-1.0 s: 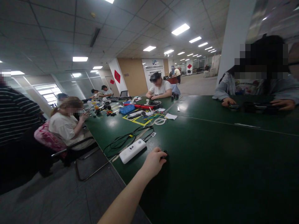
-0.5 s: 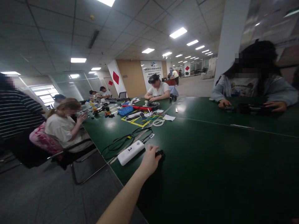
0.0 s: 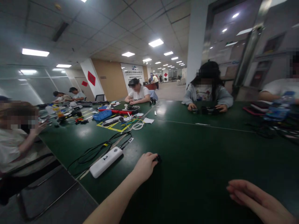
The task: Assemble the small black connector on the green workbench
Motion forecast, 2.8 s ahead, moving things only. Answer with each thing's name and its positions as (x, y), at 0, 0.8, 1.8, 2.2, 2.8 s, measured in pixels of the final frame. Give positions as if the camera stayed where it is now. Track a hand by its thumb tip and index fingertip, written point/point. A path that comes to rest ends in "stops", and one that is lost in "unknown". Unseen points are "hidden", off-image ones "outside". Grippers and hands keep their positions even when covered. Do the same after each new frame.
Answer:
small black connector body: (157, 159) (220, 196) (220, 202) (217, 196) (216, 195)
small metallic connector insert: hidden (223, 202) (223, 203) (231, 188) (226, 191)
left hand: (156, 163)/(159, 156) (213, 197)/(220, 189) (214, 205)/(219, 189) (213, 206)/(219, 189) (212, 205)/(218, 188)

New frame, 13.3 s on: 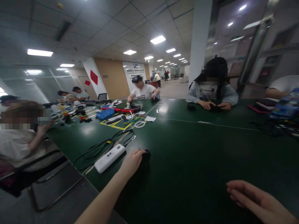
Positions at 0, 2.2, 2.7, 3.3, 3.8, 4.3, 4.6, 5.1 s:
small black connector body: (146, 154) (227, 198) (229, 197) (224, 196) (221, 194) (219, 190) (217, 188) (216, 188)
small metallic connector insert: hidden (226, 199) (226, 198) (226, 198) (228, 199) (230, 190) (240, 181) (236, 181)
right hand: (233, 194)/(226, 188) (233, 208)/(223, 194) (234, 207)/(225, 195) (234, 208)/(228, 200) (235, 205)/(229, 203) (239, 194)/(231, 191) (246, 184)/(237, 179) (243, 184)/(232, 177)

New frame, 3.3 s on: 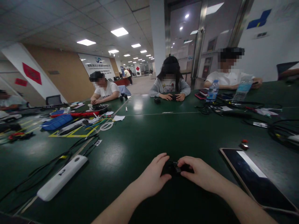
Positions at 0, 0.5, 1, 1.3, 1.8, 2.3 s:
small black connector body: (176, 168) (174, 167) (172, 165) (170, 164) (170, 164) (175, 162)
small metallic connector insert: (178, 169) (178, 168) (178, 162) (185, 152) (184, 153) (176, 157)
left hand: (169, 180)/(172, 161) (173, 175)/(177, 161) (172, 173)/(176, 158) (170, 173)/(172, 155) (170, 172)/(172, 155) (168, 157)/(173, 155)
right hand: (183, 173)/(178, 170) (183, 171)/(179, 171) (182, 163)/(179, 162) (187, 153)/(184, 151) (186, 154)/(182, 151) (181, 158)/(175, 156)

